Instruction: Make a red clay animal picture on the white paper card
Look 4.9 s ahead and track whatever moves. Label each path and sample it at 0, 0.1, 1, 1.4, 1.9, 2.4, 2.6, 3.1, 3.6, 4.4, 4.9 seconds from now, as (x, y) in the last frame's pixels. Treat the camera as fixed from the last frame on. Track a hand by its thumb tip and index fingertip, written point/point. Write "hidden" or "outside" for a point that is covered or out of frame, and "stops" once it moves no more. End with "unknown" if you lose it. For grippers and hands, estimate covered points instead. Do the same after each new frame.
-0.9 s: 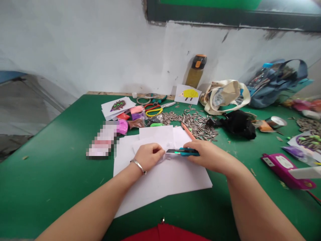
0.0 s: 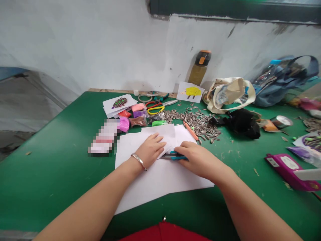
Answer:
blue utility knife: (176, 155) (172, 157) (168, 160) (164, 161) (160, 163) (154, 165) (150, 167) (147, 168) (153, 178) (237, 153) (237, 153)
white paper card: (166, 147) (166, 147) (166, 148) (166, 148) (166, 147) (166, 148) (166, 149) (165, 149) (165, 149) (169, 154) (165, 153)
left hand: (164, 147)/(168, 145) (164, 148)/(168, 145) (164, 148)/(168, 145) (164, 148)/(168, 145) (164, 148)/(167, 145) (162, 148)/(166, 145) (162, 147)/(166, 145) (161, 149)/(165, 145) (161, 149)/(166, 146) (173, 160)/(175, 161) (163, 149)/(167, 147)
right hand: (182, 159)/(177, 156) (180, 160)/(175, 157) (174, 165)/(170, 161) (171, 165)/(168, 163) (170, 168)/(164, 165) (167, 171)/(160, 166) (163, 171)/(155, 165) (161, 174)/(153, 166) (167, 181)/(161, 179) (229, 146)/(230, 143) (172, 133)/(172, 120)

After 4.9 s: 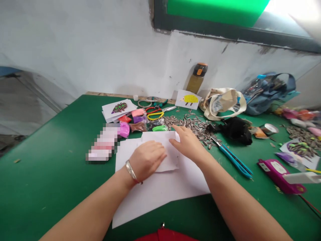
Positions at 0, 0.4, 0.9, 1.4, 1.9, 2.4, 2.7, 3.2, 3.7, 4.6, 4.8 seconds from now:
white paper card: (167, 159) (155, 161) (156, 167) (157, 168) (161, 164) (164, 164) (164, 169) stops
bag of red clay: (124, 119) (124, 119) (124, 119) (124, 119) (124, 119) (124, 119) (124, 119) (131, 116) (134, 118) (159, 146) (160, 146)
left hand: (167, 156)/(170, 154) (154, 143)/(152, 135) (155, 149)/(153, 141) (156, 152)/(154, 143) (155, 147)/(155, 140) (156, 145)/(155, 138) (144, 131)/(144, 130) (134, 121)/(132, 120) (136, 117)/(137, 114) (168, 149)/(167, 146) (168, 149)/(166, 144)
right hand: (173, 139)/(173, 126) (173, 144)/(168, 141) (172, 145)/(172, 146) (168, 153)/(168, 138) (174, 144)/(171, 129) (176, 138)/(171, 136) (172, 138)/(169, 135) (173, 137)/(170, 138) (176, 136)/(172, 135) (169, 141)/(171, 146) (172, 143)/(173, 151)

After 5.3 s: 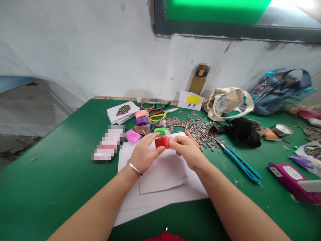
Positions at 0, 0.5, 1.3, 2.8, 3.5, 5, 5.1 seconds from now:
white paper card: (161, 171) (161, 171) (161, 171) (167, 165) (168, 163) (156, 165) (156, 164)
bag of red clay: (162, 143) (162, 146) (163, 146) (141, 136) stops
orange pen: (192, 138) (192, 138) (192, 138) (191, 135) (189, 129) (161, 179) (161, 177)
left hand: (166, 147)/(161, 134) (168, 152)/(167, 136) (168, 152)/(167, 138) (169, 161)/(169, 156) (168, 158)/(166, 142) (158, 147)/(161, 146) (157, 147)/(160, 146)
right hand: (170, 143)/(174, 148) (164, 148)/(172, 152) (171, 143)/(176, 150) (195, 136)/(193, 135) (193, 131)/(190, 131) (168, 200)/(165, 180) (167, 193)/(165, 181)

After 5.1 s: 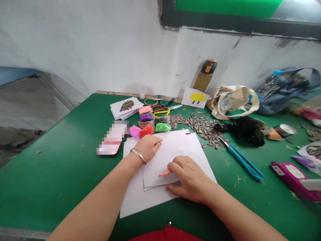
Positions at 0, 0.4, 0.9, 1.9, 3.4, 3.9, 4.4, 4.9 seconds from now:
white paper card: (164, 159) (166, 154) (172, 155) (175, 153) (165, 152) stops
orange pen: (167, 172) (169, 163) (204, 142) (187, 137) (189, 140) (182, 149) (191, 144) (193, 156)
left hand: (161, 143)/(164, 142) (161, 142)/(164, 141) (170, 145)/(171, 141) (172, 180)/(178, 151) (171, 176)/(172, 150) (158, 163)/(160, 150) (157, 167)/(158, 145) (157, 169)/(158, 145)
right hand: (171, 187)/(170, 176) (172, 172)/(171, 165) (197, 144)/(193, 145) (184, 138)/(180, 139) (186, 146)/(181, 138) (181, 151)/(173, 145) (185, 140)/(182, 143) (185, 152)/(185, 152)

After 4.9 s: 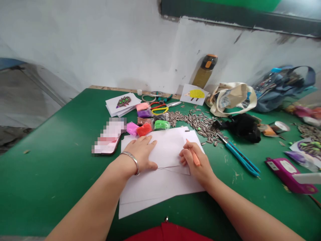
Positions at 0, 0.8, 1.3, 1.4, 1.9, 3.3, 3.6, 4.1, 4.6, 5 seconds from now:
orange pen: (193, 153) (177, 147) (181, 147) (178, 151) (175, 153) (174, 152) (173, 151) (179, 147) (186, 142) (192, 142)
right hand: (185, 149)/(184, 150) (174, 144)/(173, 145) (177, 147)/(176, 149) (174, 150)/(174, 152) (171, 152)/(171, 153) (170, 153)/(170, 154) (168, 150)/(169, 152) (174, 145)/(174, 148) (183, 142)/(182, 145) (187, 142)/(187, 146)

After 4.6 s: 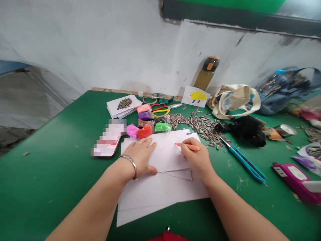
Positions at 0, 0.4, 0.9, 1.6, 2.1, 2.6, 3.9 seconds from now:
orange pen: (188, 146) (193, 146) (196, 146) (178, 160) (182, 156) (177, 158) (174, 158)
right hand: (184, 145)/(184, 149) (188, 146)/(189, 149) (192, 145)/(192, 149) (174, 160)/(175, 163) (180, 154)/(177, 157) (176, 160)/(174, 158) (173, 159)/(171, 159)

